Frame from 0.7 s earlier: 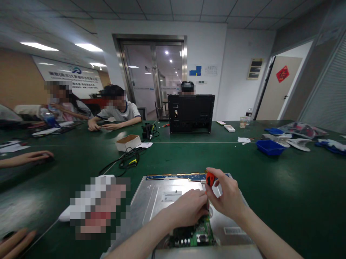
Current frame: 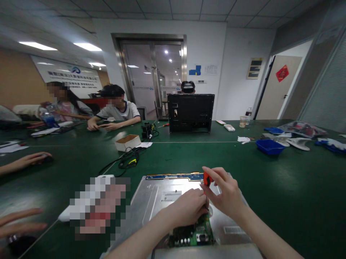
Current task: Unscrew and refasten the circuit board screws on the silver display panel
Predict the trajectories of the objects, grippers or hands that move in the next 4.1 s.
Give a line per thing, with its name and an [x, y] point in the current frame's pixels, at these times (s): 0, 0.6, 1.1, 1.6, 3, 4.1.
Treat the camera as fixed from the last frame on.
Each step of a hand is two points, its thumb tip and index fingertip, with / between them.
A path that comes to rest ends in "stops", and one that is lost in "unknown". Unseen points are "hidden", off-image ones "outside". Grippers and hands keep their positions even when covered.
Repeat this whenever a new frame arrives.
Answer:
orange and black screwdriver: [207, 186] [208, 187] [208, 186] [211, 188] [214, 185] [240, 199]
left hand: [205, 211]/[208, 209] [207, 211]/[209, 209] [205, 211]/[210, 209] [205, 211]/[208, 211] [175, 192]/[175, 192] [206, 231]/[211, 239]
right hand: [206, 182]/[203, 170] [210, 185]/[205, 169] [208, 184]/[206, 170] [209, 182]/[209, 171] [211, 179]/[212, 169] [238, 186]/[240, 173]

